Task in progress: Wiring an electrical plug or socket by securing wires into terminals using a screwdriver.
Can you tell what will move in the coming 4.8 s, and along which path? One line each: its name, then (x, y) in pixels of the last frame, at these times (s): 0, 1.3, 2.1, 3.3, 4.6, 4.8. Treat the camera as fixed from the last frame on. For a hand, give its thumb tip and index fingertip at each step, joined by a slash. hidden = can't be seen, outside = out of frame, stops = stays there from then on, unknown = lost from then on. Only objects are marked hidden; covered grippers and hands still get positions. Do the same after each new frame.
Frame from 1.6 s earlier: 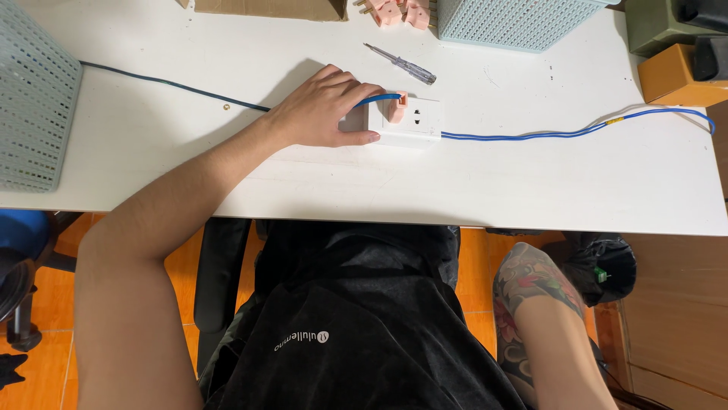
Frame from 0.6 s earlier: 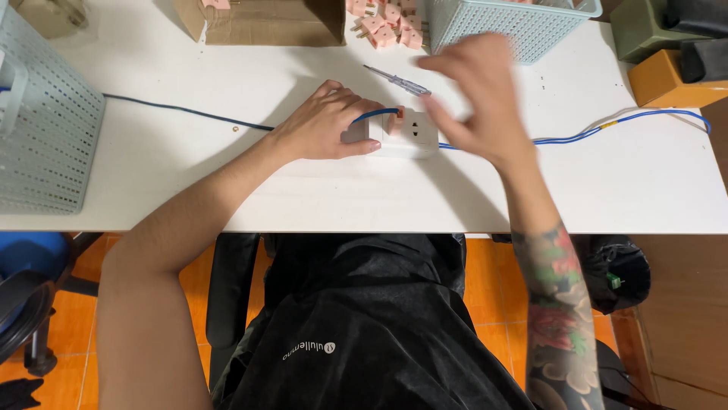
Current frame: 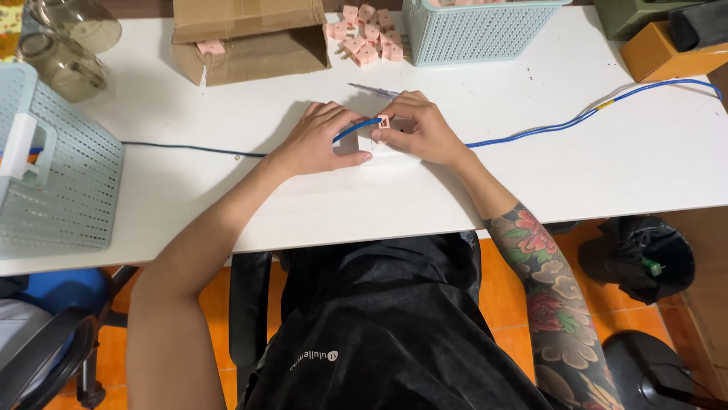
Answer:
pink plug with blue cord: (383, 123) (407, 117) (402, 125) stops
right hand: (367, 134)/(372, 124) (392, 128)/(394, 115) (410, 93)/(408, 78) (404, 106)/(409, 95) stops

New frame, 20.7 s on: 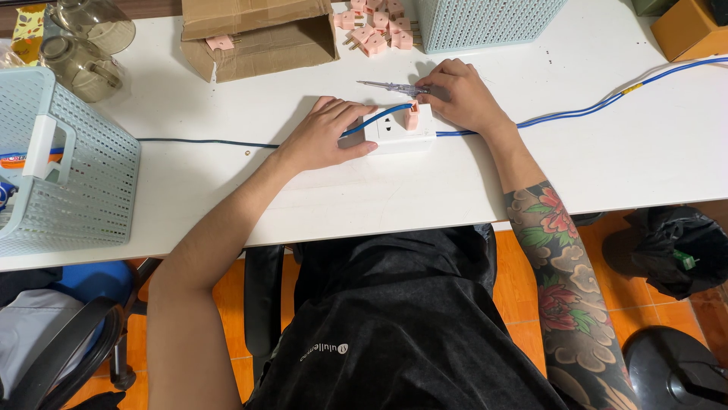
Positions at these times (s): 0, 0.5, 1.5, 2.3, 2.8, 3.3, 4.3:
pink plug with blue cord: (412, 117) (412, 117) (414, 107) (372, 72) (374, 82) (377, 84) (388, 116)
white socket box with blue wires: (400, 129) (400, 129) (401, 127) (404, 126) (404, 126) (412, 95) (415, 76)
clear-handled tester screwdriver: (392, 87) (392, 87) (392, 87) (392, 87) (432, 68) (422, 85) (405, 104)
left hand: (373, 146)/(374, 113) (374, 146)/(374, 112) (375, 147)/(370, 114) (331, 91)/(341, 92) (316, 108)/(343, 92) (318, 109)/(347, 94) (376, 126)/(371, 98)
right hand: (418, 98)/(415, 86) (419, 93)/(416, 81) (403, 109)/(407, 110) (420, 80)/(416, 59) (442, 87)/(432, 80) (429, 114)/(428, 72) (387, 119)/(395, 112)

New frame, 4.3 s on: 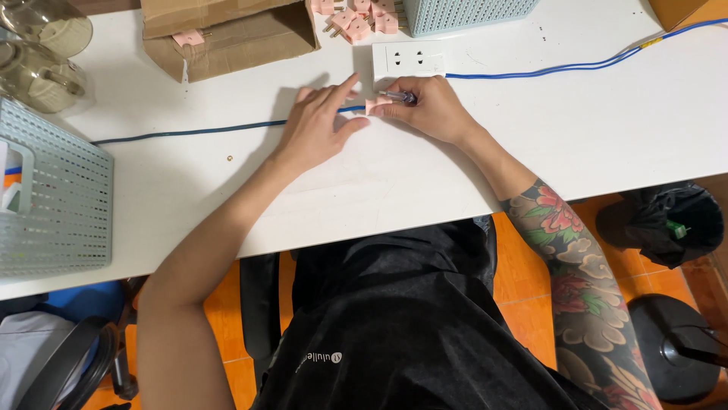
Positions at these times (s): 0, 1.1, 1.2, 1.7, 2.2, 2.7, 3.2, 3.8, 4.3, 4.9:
pink plug with blue cord: (377, 107) (375, 117) (374, 119) (374, 118) (375, 120) stops
clear-handled tester screwdriver: (395, 96) (399, 44) (395, 61) (383, 83) (381, 88) (380, 88) (377, 97) stops
left hand: (365, 119)/(357, 89) (374, 131)/(371, 109) (373, 131)/(368, 108) (376, 131)/(367, 108) (378, 130)/(368, 106) (379, 131)/(367, 105) (379, 133)/(364, 112) stops
right hand: (375, 112)/(384, 103) (401, 40)/(396, 31) (403, 55)/(393, 27) (382, 83)/(386, 65) (375, 90)/(389, 72) (374, 92)/(389, 75) (377, 92)/(378, 74) (371, 94)/(370, 73) (374, 96)/(367, 74) (383, 88)/(367, 71)

